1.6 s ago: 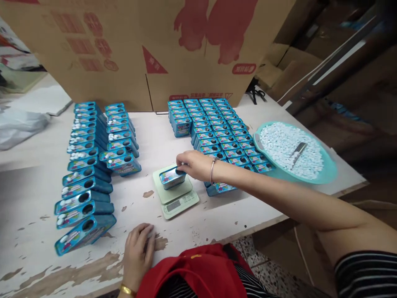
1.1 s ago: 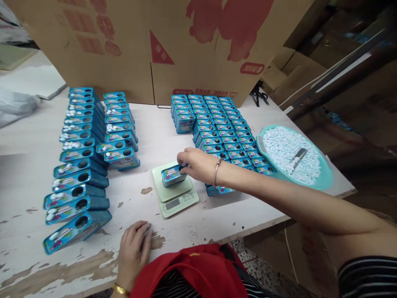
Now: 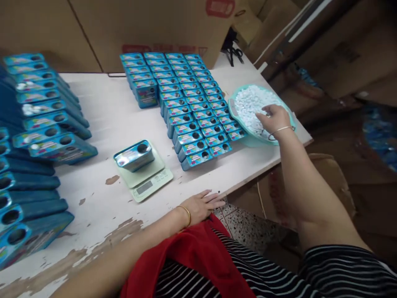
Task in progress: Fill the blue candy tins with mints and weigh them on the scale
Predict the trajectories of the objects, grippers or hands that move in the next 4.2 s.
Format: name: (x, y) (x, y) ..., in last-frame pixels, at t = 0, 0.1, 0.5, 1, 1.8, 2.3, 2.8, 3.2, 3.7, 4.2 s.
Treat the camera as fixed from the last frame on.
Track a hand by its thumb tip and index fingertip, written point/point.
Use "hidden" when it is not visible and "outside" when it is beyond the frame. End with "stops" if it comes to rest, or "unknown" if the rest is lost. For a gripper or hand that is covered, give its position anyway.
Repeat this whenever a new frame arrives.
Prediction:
left hand: (209, 216)/(217, 215) (211, 211)/(217, 210) (212, 216)/(219, 208) (147, 171)/(149, 150) (139, 178)/(138, 154) (126, 227)/(121, 211) (124, 228)/(119, 212) (122, 227)/(117, 210) (124, 227)/(119, 211) (124, 224)/(118, 207)
right hand: (257, 117)/(260, 113) (260, 116)/(264, 113) (252, 117)/(257, 113) (248, 120)/(248, 117) (259, 112)/(261, 111) (175, 120)/(175, 119) (138, 152)/(132, 156) (134, 151)/(132, 155) (187, 129)/(190, 132) (192, 129)/(191, 127)

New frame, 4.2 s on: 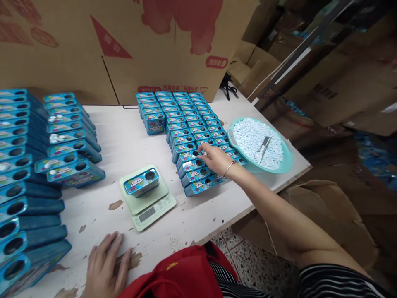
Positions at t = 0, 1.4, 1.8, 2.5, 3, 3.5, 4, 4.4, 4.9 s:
left hand: (126, 255)/(123, 234) (128, 254)/(125, 236) (129, 254)/(126, 236) (126, 257)/(124, 239) (125, 257)/(123, 240) (126, 257)/(124, 240) (127, 257)/(125, 240) (125, 233)/(121, 214) (148, 195)/(131, 177)
right hand: (198, 156)/(197, 154) (180, 222)/(176, 215) (197, 235)/(196, 233) (151, 177)/(149, 173) (143, 169)/(136, 159) (170, 169)/(162, 158) (244, 151)/(248, 147) (247, 148)/(248, 145) (214, 164)/(207, 161)

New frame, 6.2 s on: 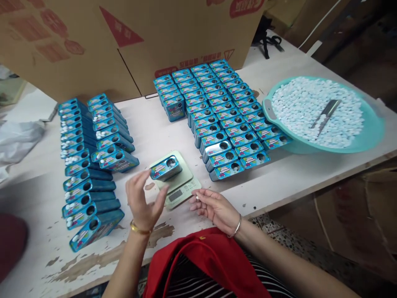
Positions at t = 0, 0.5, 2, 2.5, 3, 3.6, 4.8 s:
blue candy tin: (118, 161) (118, 161) (113, 162) (170, 167) (165, 167) stops
small white mints: (197, 198) (199, 216) (200, 213) (201, 214) (201, 217) (192, 196) hidden
left hand: (167, 187)/(153, 173) (199, 226)/(201, 221) (119, 166)/(115, 164) (171, 172)/(169, 170) (144, 197)/(141, 194) (147, 206)/(147, 203) unknown
right hand: (196, 194)/(194, 195) (197, 213)/(197, 208) (198, 208)/(196, 209) (199, 212)/(197, 208) (199, 213)/(199, 210) (186, 197)/(192, 201) (278, 102)/(281, 99)

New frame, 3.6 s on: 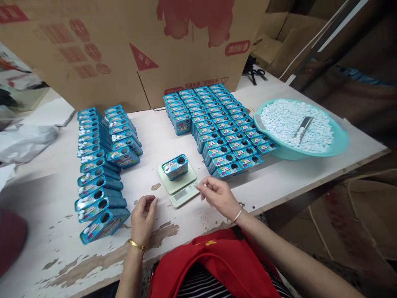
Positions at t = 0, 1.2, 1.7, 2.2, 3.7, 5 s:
right hand: (196, 185)/(200, 192) (268, 116)/(270, 114) (294, 100)/(293, 102) (204, 136)/(203, 137) (178, 160)/(177, 160) (243, 113)/(243, 108)

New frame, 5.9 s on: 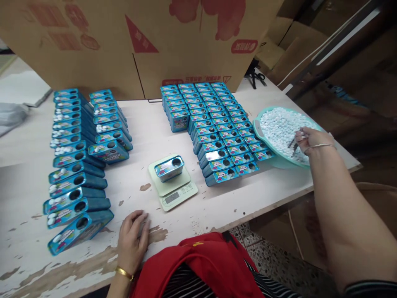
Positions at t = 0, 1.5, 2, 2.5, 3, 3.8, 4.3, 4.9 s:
blue candy tin: (169, 169) (169, 169) (169, 169) (169, 169) (172, 146) (180, 127) stops
blue candy tin: (108, 151) (108, 151) (108, 151) (108, 151) (108, 151) (110, 148) (171, 161) (168, 167)
left hand: (147, 224)/(148, 215) (147, 224)/(148, 215) (147, 223)/(148, 214) (147, 222)/(148, 214) (173, 151)/(171, 139) (114, 154)/(110, 151) (171, 163)/(165, 165) (151, 207)/(147, 196)
right hand: (294, 114)/(297, 123) (271, 134)/(280, 135) (275, 128)/(278, 133) (178, 158)/(169, 156) (245, 164)/(239, 157) (263, 140)/(271, 135) (288, 127)/(286, 127) (278, 126)/(281, 127)

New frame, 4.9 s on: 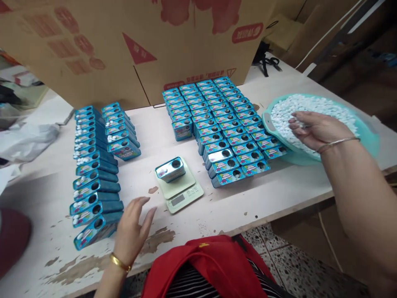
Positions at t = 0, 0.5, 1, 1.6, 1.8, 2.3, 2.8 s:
handful of white mints: (301, 124) hidden hidden (200, 175) (198, 189) (194, 180) hidden
left hand: (155, 211)/(151, 200) (158, 236)/(150, 223) (158, 235)/(152, 224) (159, 234)/(153, 223) (158, 234)/(153, 222) (169, 188)/(162, 168) (168, 184)/(160, 166)
right hand: (289, 118)/(293, 119) (173, 161)/(175, 165) (172, 166)/(170, 165) (193, 172)/(194, 172) (195, 191)/(194, 190) (189, 182)/(193, 190) (167, 149)/(161, 154)

